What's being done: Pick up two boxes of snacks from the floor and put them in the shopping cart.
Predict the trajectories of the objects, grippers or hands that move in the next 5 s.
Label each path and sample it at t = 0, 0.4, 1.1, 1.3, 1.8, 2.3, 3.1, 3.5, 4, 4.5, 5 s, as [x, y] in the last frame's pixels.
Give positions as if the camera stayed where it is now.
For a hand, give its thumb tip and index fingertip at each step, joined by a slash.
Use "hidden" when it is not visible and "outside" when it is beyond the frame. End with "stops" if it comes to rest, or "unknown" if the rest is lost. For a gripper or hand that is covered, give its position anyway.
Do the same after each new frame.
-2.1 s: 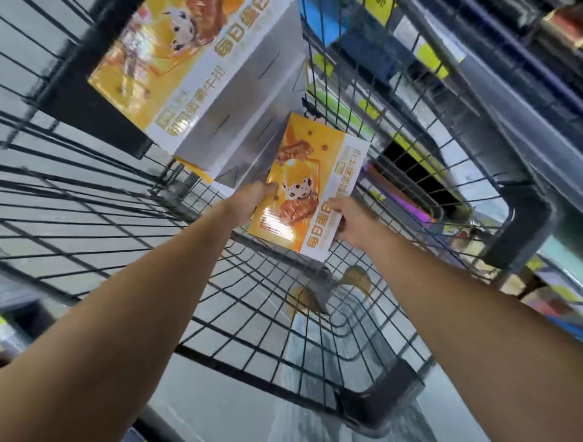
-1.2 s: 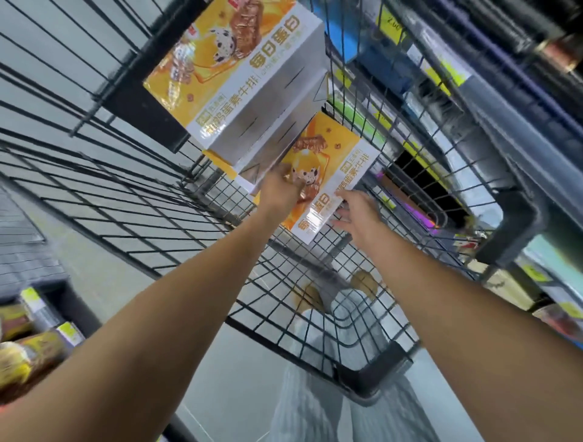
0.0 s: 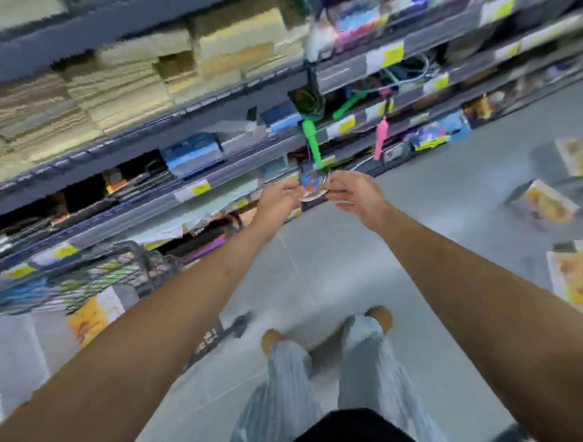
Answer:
yellow and white snack box: [544, 204] [544, 204] [544, 204] [544, 204] [544, 204] [544, 204] [543, 201] [527, 210] [536, 207] outside outside
left hand: [301, 191]/[300, 187] [507, 177]/[495, 174] outside outside outside outside [572, 176]/[555, 176] [550, 187]/[536, 187] [560, 183]/[544, 183] outside outside
right hand: [333, 174]/[331, 179] [534, 184]/[536, 183] outside outside outside outside outside [571, 198]/[564, 211] outside/[578, 207] outside outside

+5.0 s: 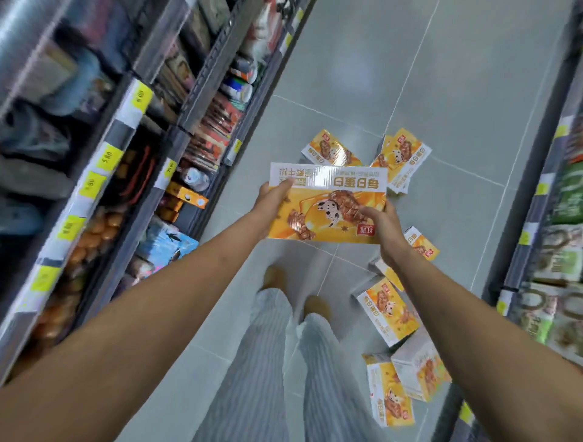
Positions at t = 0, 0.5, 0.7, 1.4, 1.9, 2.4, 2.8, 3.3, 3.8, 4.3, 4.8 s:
yellow and white snack box: [328, 203] [222, 265] [145, 343] outside outside outside outside outside outside outside outside
left hand: [294, 178]/[286, 186] [147, 298]/[159, 294] outside/[61, 400] outside outside outside outside outside outside outside outside
right hand: [357, 208]/[366, 197] [236, 275]/[241, 263] [132, 380]/[154, 339] outside outside outside outside outside outside outside outside

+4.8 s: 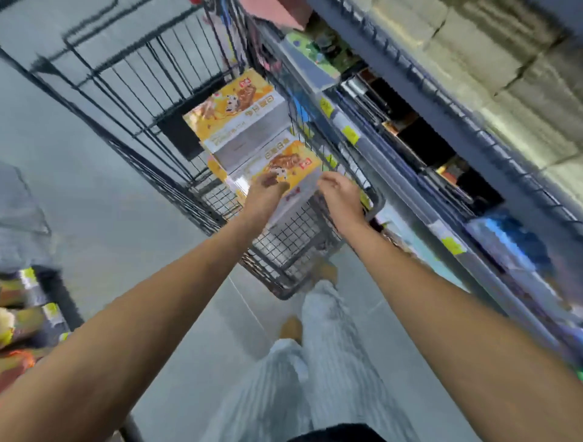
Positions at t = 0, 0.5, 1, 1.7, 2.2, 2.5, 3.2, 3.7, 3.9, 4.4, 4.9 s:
left hand: [288, 184]/[279, 176] [559, 329]/[553, 310] outside outside outside outside outside outside outside outside outside
right hand: [320, 181]/[318, 175] [565, 348]/[555, 334] outside outside outside outside outside outside outside outside outside

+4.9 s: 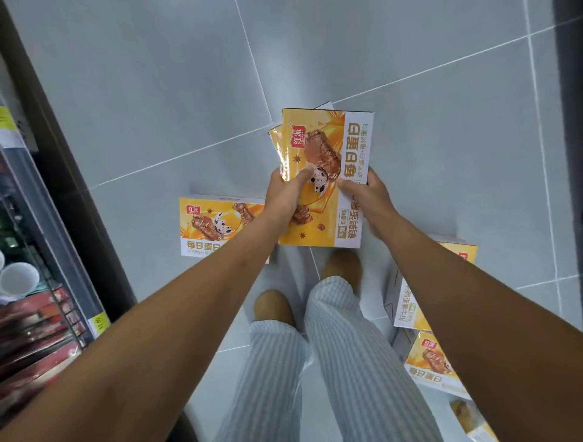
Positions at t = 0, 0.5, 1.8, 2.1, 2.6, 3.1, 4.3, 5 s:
yellow and white snack box: [325, 178] [346, 193] outside outside outside outside outside outside
left hand: [311, 166]/[297, 171] [339, 223]/[310, 206] unknown
right hand: [340, 181]/[344, 170] [395, 252]/[406, 222] unknown

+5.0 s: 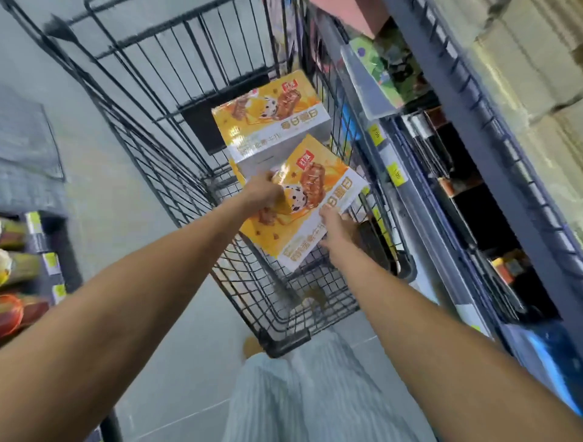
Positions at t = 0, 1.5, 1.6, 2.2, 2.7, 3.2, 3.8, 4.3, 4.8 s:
yellow and white snack box: [303, 202] [302, 169] stops
left hand: [281, 196]/[283, 188] [332, 249]/[327, 217] [349, 279]/[346, 244] outside outside outside outside outside outside
right hand: [319, 207]/[321, 213] [356, 244]/[348, 241] [374, 276]/[367, 277] outside outside outside outside outside outside

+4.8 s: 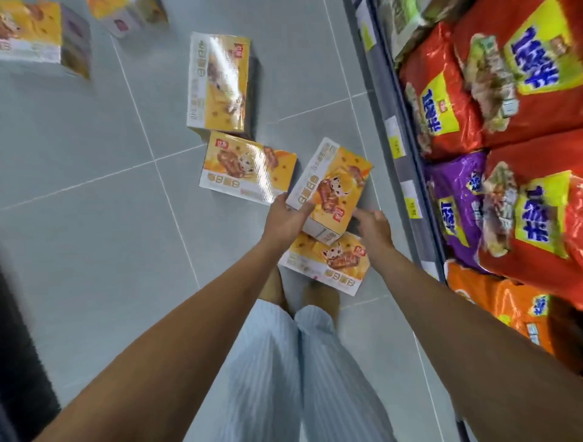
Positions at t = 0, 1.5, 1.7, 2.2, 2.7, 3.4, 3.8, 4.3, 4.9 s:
yellow and white snack box: [330, 189] [277, 212] [206, 304] hidden hidden hidden outside outside outside
left hand: [313, 198]/[297, 193] [155, 258]/[203, 274] outside unknown
right hand: [351, 210]/[356, 216] [299, 237]/[308, 227] [173, 435]/[236, 338] unknown

